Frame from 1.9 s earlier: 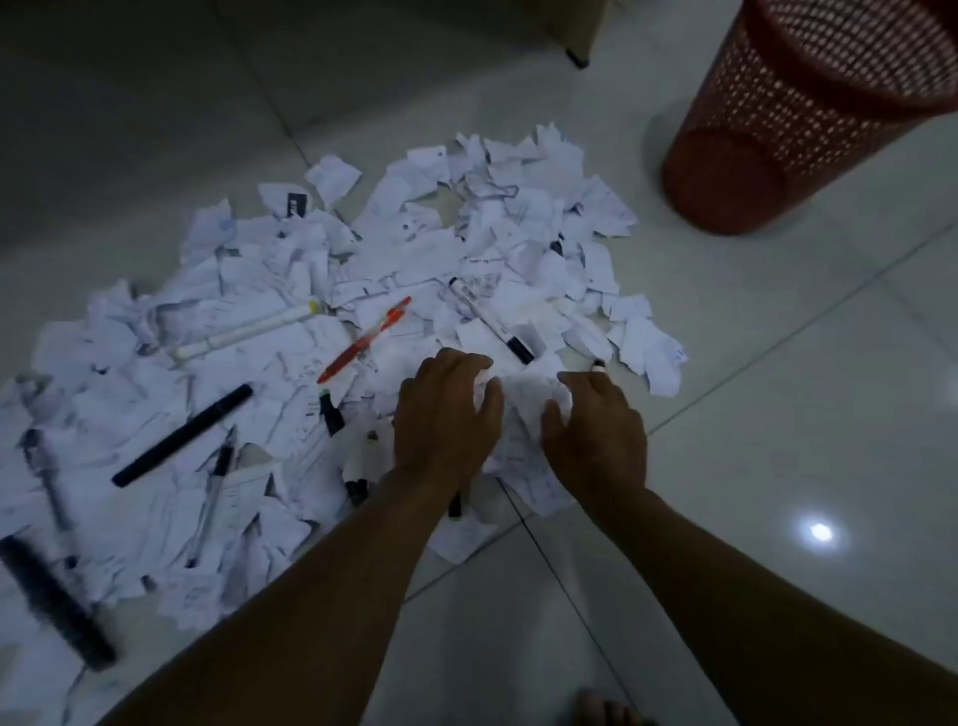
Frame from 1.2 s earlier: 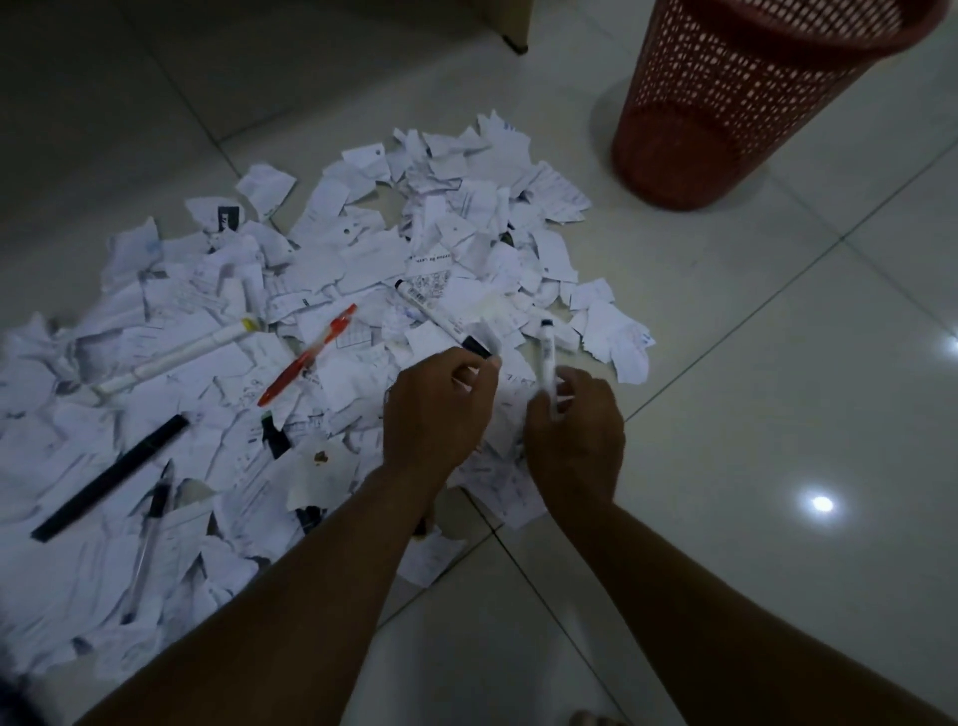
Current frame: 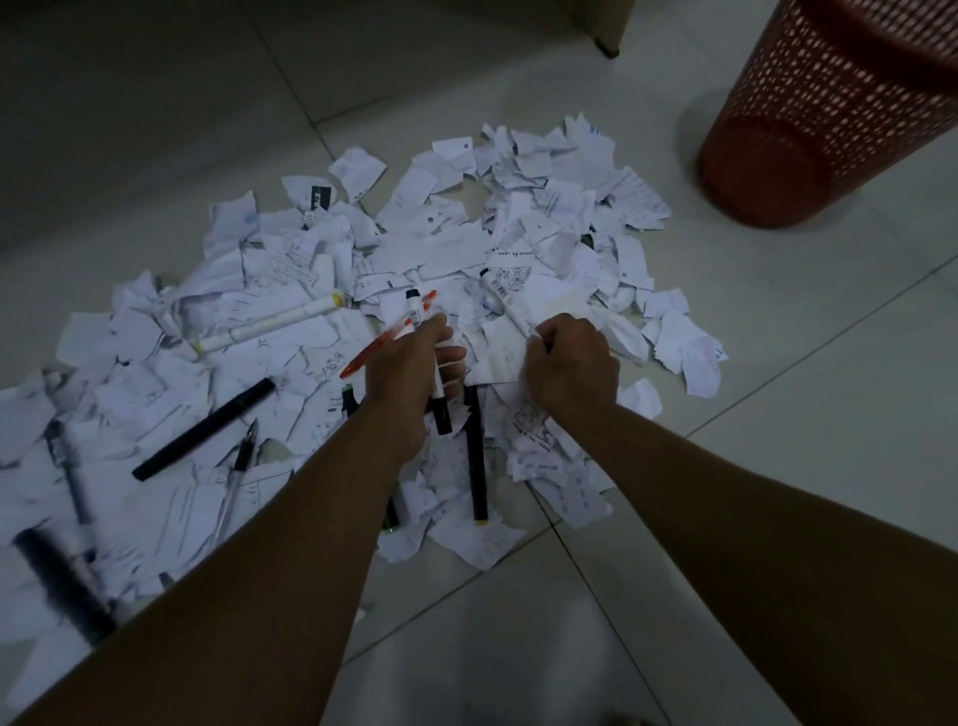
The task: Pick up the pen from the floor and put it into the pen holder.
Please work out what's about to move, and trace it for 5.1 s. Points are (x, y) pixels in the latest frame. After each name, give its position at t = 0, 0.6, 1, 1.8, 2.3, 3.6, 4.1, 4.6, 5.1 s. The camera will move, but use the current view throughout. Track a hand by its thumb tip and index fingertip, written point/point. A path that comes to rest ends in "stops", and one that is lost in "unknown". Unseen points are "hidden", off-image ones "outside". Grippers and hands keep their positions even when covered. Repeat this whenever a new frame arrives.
white marker with black cap: (428, 362) (411, 417) (384, 423) (290, 474) (232, 528) (276, 470) (248, 508) (200, 517) (169, 574)
white marker with black cap: (510, 310) (423, 387) (395, 405) (294, 445) (241, 503) (278, 435) (245, 476) (200, 488) (170, 547)
black marker with yellow end: (476, 454) (476, 454) (477, 454) (332, 460) (284, 513) (325, 459) (298, 487) (253, 492) (233, 551)
black marker with green end: (368, 457) (368, 457) (368, 457) (368, 457) (358, 464) (324, 443) (296, 474) (246, 481) (220, 537)
red pen: (386, 335) (386, 335) (386, 335) (386, 335) (386, 335) (386, 335) (390, 337) (278, 378) (229, 522)
left hand: (448, 317)/(457, 338) (431, 370)/(438, 386) (404, 403)/(417, 400) (318, 416)/(326, 426) (257, 474)/(278, 480) (324, 442)/(321, 432) (285, 476)/(293, 470) (241, 477)/(249, 474) (224, 523)/(241, 516)
right hand: (537, 334)/(537, 333) (477, 391)/(473, 403) (466, 438)/(482, 430) (326, 451)/(322, 431) (350, 462)/(368, 443) (308, 382)/(320, 417) (377, 382)/(358, 374) (263, 383)/(267, 375) (174, 465)/(179, 473)

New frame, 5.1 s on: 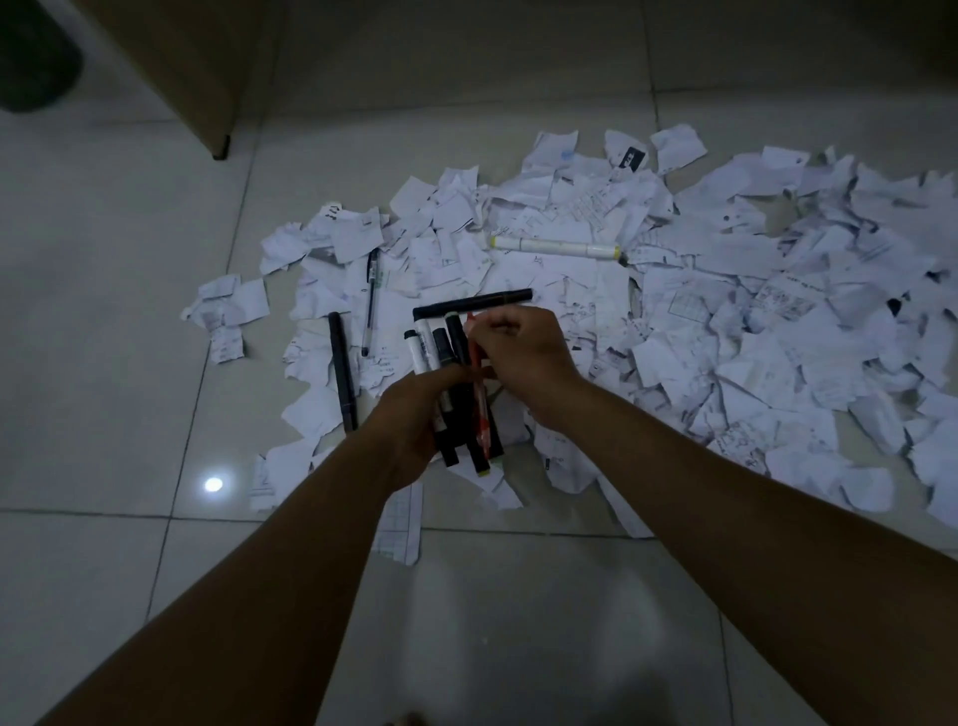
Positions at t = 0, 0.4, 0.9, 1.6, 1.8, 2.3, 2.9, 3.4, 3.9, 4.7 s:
white marker with black cap: (428, 392) (375, 401) (354, 406) (350, 353) (364, 350) (398, 285) (423, 248) (395, 258) (287, 299) (241, 352)
white marker with black cap: (436, 374) (385, 390) (362, 398) (353, 342) (367, 339) (398, 275) hidden hidden hidden hidden
black marker with yellow end: (463, 403) (416, 432) (391, 439) (384, 385) (396, 382) (434, 322) (450, 288) (427, 297) (322, 330) (279, 380)
black marker with green end: (474, 386) (425, 418) (404, 427) (397, 372) (408, 369) (445, 307) (462, 274) (438, 283) (335, 316) (287, 364)
red pen: (479, 380) (404, 400) (379, 414) (382, 352) (391, 353) (429, 293) (453, 258) (427, 265) (319, 296) (265, 348)
clear pen with black grip: (483, 335) (483, 335) (468, 361) (468, 302) (466, 306) hidden hidden hidden (449, 250) (401, 286)
plain black marker: (473, 304) (473, 304) (473, 304) (461, 307) (465, 310) (536, 236) (535, 239) (515, 216) (430, 242) (378, 278)
white marker with yellow ends: (557, 249) (557, 249) (557, 249) (557, 249) (557, 249) (557, 249) (521, 250) (479, 267) (432, 287) (419, 341)
left hand: (483, 378)/(481, 381) (446, 416)/(432, 413) (422, 420)/(411, 415) (417, 367)/(400, 363) (430, 364)/(414, 361) (465, 300)/(452, 302) (485, 271)/(471, 269) (458, 275)/(440, 277) (355, 311)/(340, 312) (304, 354)/(293, 356)
right hand: (466, 319)/(466, 327) (450, 333)/(450, 358) (451, 352)/(472, 372) (466, 317)/(463, 307) (470, 316)/(465, 299) (524, 241)/(542, 261) (529, 249)/(536, 243) (510, 223)/(527, 220) (391, 242)/(408, 261) (349, 295)/(375, 308)

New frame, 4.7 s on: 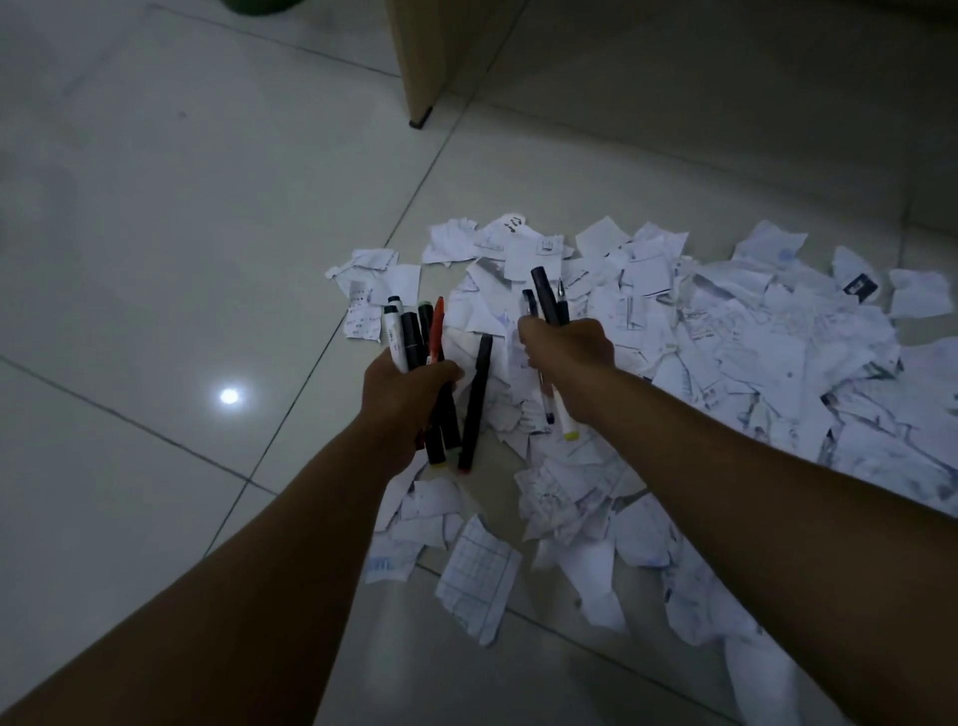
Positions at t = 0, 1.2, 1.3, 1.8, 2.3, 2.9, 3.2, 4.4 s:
white marker with black cap: (398, 347) (387, 356) (392, 349) (500, 201) hidden hidden hidden hidden
black marker with yellow end: (424, 391) (415, 397) (421, 391) (535, 268) hidden hidden hidden hidden
black marker with green end: (440, 379) (430, 385) (436, 380) (559, 257) hidden hidden hidden hidden
red pen: (434, 359) (425, 367) (431, 361) (530, 244) hidden hidden hidden hidden
plain black marker: (554, 317) (544, 363) (548, 360) (742, 188) hidden hidden hidden hidden
white marker with yellow ends: (560, 392) (529, 410) (538, 409) (882, 121) hidden hidden hidden hidden
clear pen with black cap: (539, 356) (516, 390) (521, 387) (713, 228) hidden hidden hidden hidden
black marker with red end: (474, 404) (499, 399) (507, 401) (688, 238) hidden hidden hidden hidden
left hand: (460, 374)/(447, 371) (448, 377)/(436, 372) (454, 371)/(443, 370) (588, 225)/(569, 228) unknown
right hand: (521, 324)/(533, 344) (474, 369)/(498, 389) (477, 369)/(503, 387) (657, 199)/(667, 209) unknown

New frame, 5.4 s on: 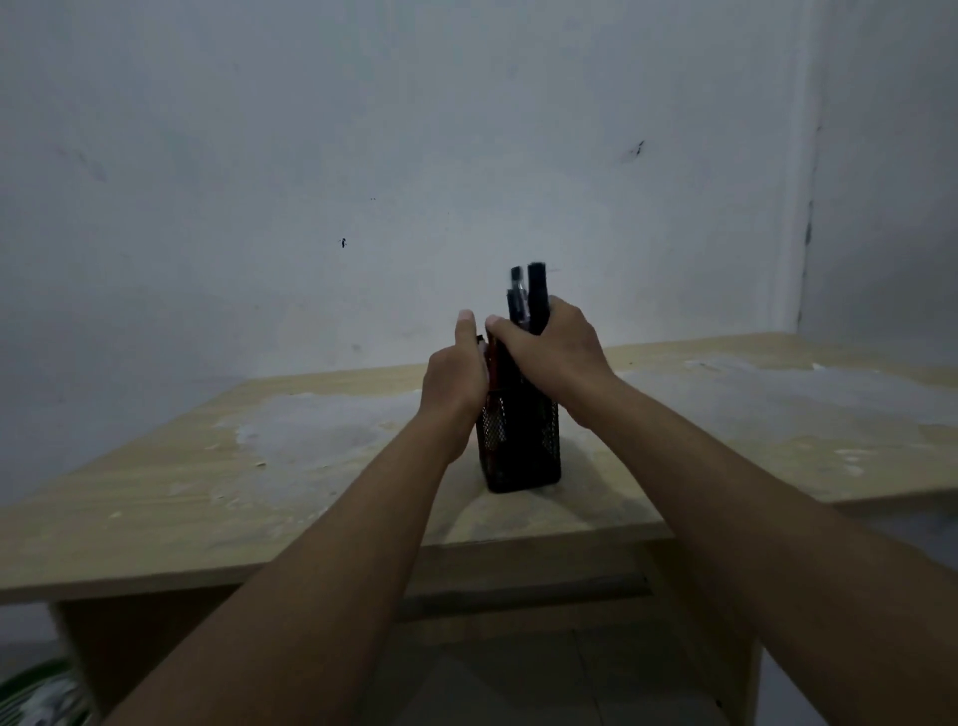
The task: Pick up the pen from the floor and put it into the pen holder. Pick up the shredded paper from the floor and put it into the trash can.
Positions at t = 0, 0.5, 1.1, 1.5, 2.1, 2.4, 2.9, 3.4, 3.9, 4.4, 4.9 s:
plain black marker: (540, 322) (542, 397) (542, 397) hidden hidden hidden hidden hidden hidden hidden hidden
black marker with red end: (519, 352) (519, 398) (519, 398) hidden hidden hidden hidden hidden hidden hidden hidden
left hand: (465, 311)/(507, 363) (470, 297)/(481, 310) (599, 548)/(588, 509) outside/(620, 725) outside outside outside outside outside outside outside
right hand: (488, 314)/(506, 322) (520, 298)/(557, 286) (644, 573)/(640, 506) outside outside outside outside outside outside outside outside

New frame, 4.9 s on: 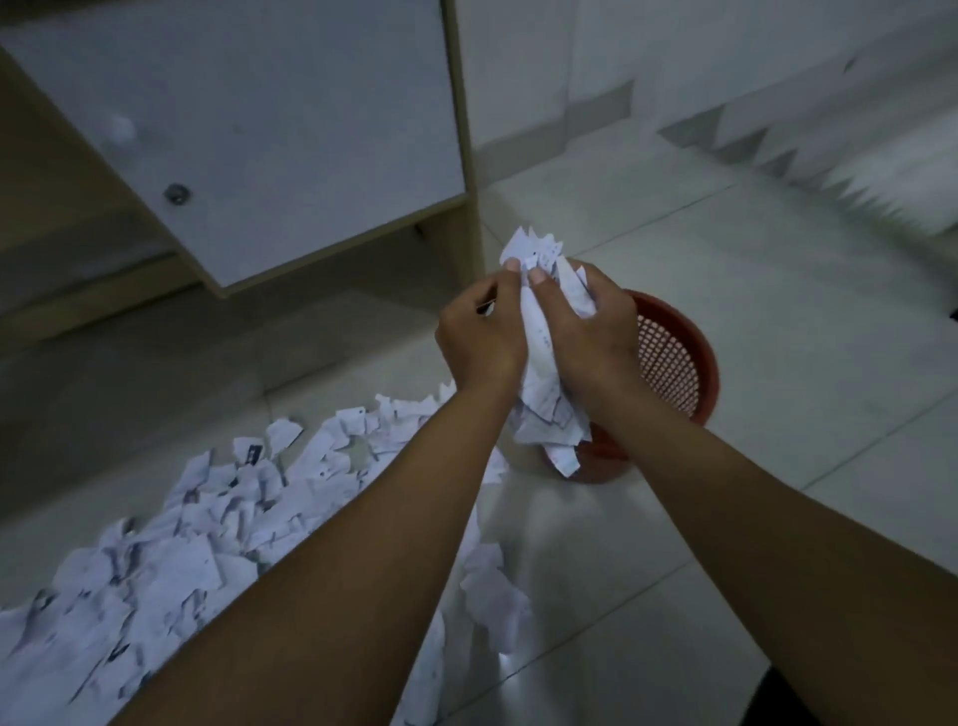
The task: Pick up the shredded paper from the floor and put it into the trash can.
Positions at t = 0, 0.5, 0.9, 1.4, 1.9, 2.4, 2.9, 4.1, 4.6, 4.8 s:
handful of torn white paper: (543, 347) (606, 354) (598, 394) (594, 412) (594, 412) (594, 412) (594, 412) (594, 412) (594, 412) hidden
handful of torn white paper: hidden hidden hidden hidden (432, 455) (432, 455) (383, 502) (437, 390) (633, 332) (649, 366)
left hand: (508, 264)/(525, 280) (574, 286)/(581, 284) (572, 334)/(572, 321) (533, 345)/(532, 329) (416, 385)/(417, 374) (389, 475)/(381, 466) (368, 502)/(350, 497) (402, 379)/(403, 378) (599, 304)/(598, 299) (625, 330)/(632, 330)
right hand: (539, 265)/(537, 278) (606, 297)/(605, 301) (587, 340)/(606, 318) (571, 334)/(580, 314) (426, 381)/(430, 360) (406, 470)/(418, 435) (404, 483)/(427, 458) (433, 381)/(432, 374) (639, 317)/(634, 319) (660, 343)/(653, 339)

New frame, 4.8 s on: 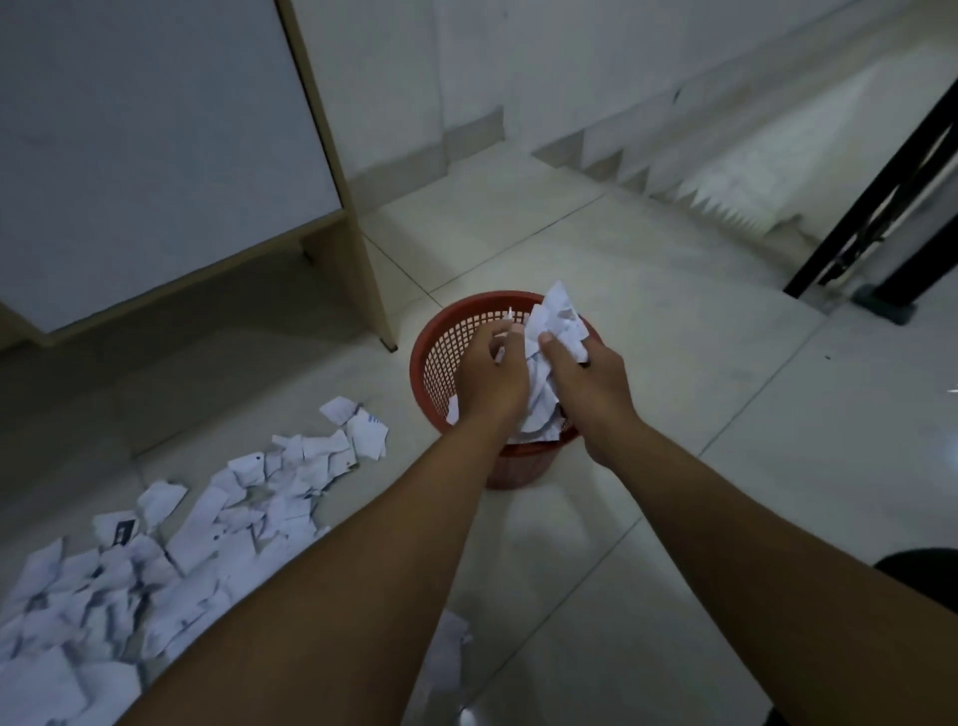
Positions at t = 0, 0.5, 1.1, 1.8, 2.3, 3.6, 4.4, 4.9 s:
handful of torn white paper: (545, 359) (488, 410) (488, 410) (488, 410) (488, 410) (488, 410) (488, 410) hidden
handful of torn white paper: hidden (322, 451) (322, 451) (322, 451) (309, 492) (296, 511) (487, 321) (493, 400)
left hand: (513, 324)/(521, 325) (444, 338)/(451, 332) (287, 428)/(293, 417) (308, 462)/(296, 442) (280, 473)/(263, 455) (266, 462)/(286, 473) (466, 239)/(489, 266) (478, 300)/(481, 314)
right hand: (547, 332)/(542, 330) (467, 333)/(460, 323) (321, 422)/(323, 402) (316, 445)/(330, 417) (318, 476)/(338, 444) (294, 460)/(280, 479) (496, 240)/(477, 262) (513, 312)/(505, 320)

